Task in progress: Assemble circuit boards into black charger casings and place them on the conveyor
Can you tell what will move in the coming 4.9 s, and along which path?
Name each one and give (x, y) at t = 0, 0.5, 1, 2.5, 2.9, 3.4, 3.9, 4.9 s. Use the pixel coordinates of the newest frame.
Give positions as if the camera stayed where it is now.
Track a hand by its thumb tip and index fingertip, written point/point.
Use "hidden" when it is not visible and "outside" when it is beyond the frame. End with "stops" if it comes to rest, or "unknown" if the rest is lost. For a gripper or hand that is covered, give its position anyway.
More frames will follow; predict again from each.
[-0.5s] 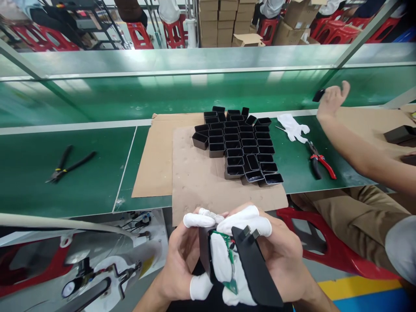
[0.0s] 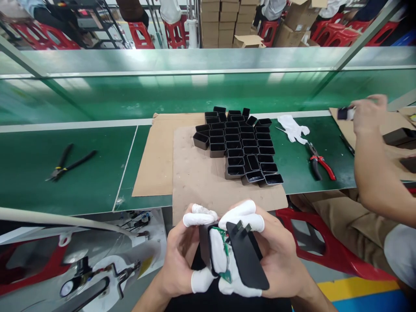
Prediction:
black charger casing: (207, 249) (212, 250) (205, 237) (206, 206) (197, 198) (155, 165) (152, 168) (141, 158)
green circuit board with plug cap: (222, 252) (217, 246) (203, 211) (207, 189) (194, 181) (148, 155) (146, 159) (130, 149)
left hand: (221, 281)/(210, 228) (218, 279)/(204, 220) (183, 240)/(194, 204) (194, 212)/(202, 202) (185, 197)/(183, 188) (153, 175)/(151, 168) (153, 176)/(150, 170) (134, 173)/(135, 173)
right hand: (220, 288)/(226, 236) (214, 309)/(215, 225) (216, 248)/(216, 211) (209, 199)/(212, 188) (209, 186)/(205, 181) (207, 184)/(202, 185) stops

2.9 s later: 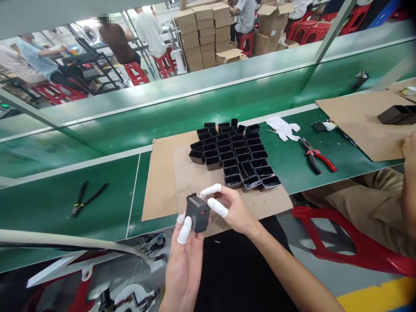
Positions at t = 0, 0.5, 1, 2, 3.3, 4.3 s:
black charger casing: (198, 214) (159, 188) (157, 192) (146, 185) (160, 208) (152, 201)
green circuit board with plug cap: (193, 198) (152, 181) (150, 185) (136, 178) (158, 193) (146, 193)
left hand: (187, 215)/(185, 206) (158, 198)/(156, 192) (159, 199)/(156, 193) (141, 200)/(143, 199) (153, 220)/(146, 204) (153, 209)/(148, 200)

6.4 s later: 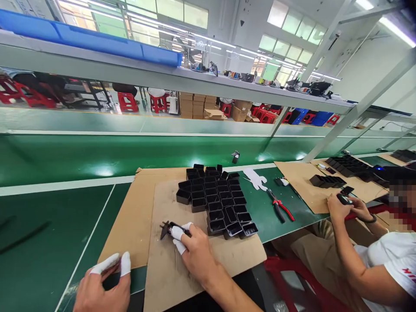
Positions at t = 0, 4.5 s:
black charger casing: (178, 231) (206, 162)
green circuit board with plug cap: (166, 230) (205, 159)
left hand: (124, 256)/(116, 259) (152, 244)/(143, 263)
right hand: (178, 240)/(171, 235) (281, 183)/(283, 182)

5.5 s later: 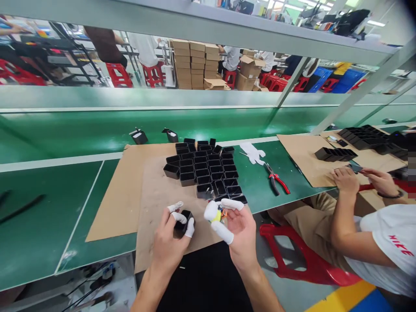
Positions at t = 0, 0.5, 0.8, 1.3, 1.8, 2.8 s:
black charger casing: (183, 223) (188, 229) (187, 227) (182, 260) (162, 280) (185, 264)
green circuit board with plug cap: (215, 212) (207, 230) (219, 218) (225, 252) (215, 264) (190, 268)
left hand: (189, 219)/(186, 225) (194, 236)/(188, 212) (190, 237)/(188, 218) (189, 279)/(176, 237) (190, 267)/(154, 263) (200, 275)/(177, 243)
right hand: (214, 223)/(225, 203) (207, 240)/(229, 206) (232, 214)/(212, 216) (246, 268)/(222, 233) (227, 292)/(206, 243) outside/(199, 246)

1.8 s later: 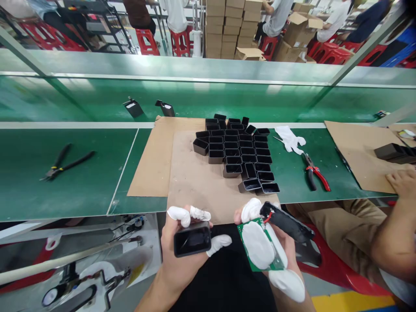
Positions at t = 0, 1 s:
black charger casing: (192, 241) (213, 233)
green circuit board with plug cap: (260, 244) (232, 241)
left hand: (222, 238)/(189, 226) (230, 247)/(209, 213)
right hand: (280, 277)/(245, 220) (220, 282)/(243, 222)

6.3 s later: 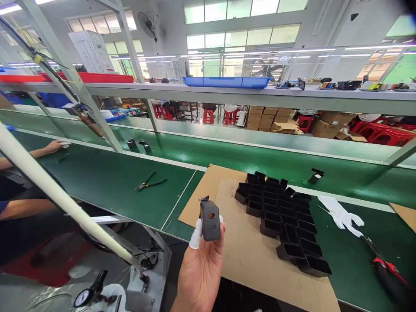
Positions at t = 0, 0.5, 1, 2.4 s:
black charger casing: (210, 221) (228, 218) hidden (227, 217)
green circuit board with plug cap: (205, 200) (226, 211) hidden (229, 208)
left hand: (201, 226)/(202, 210) (218, 228)/(222, 218) unknown

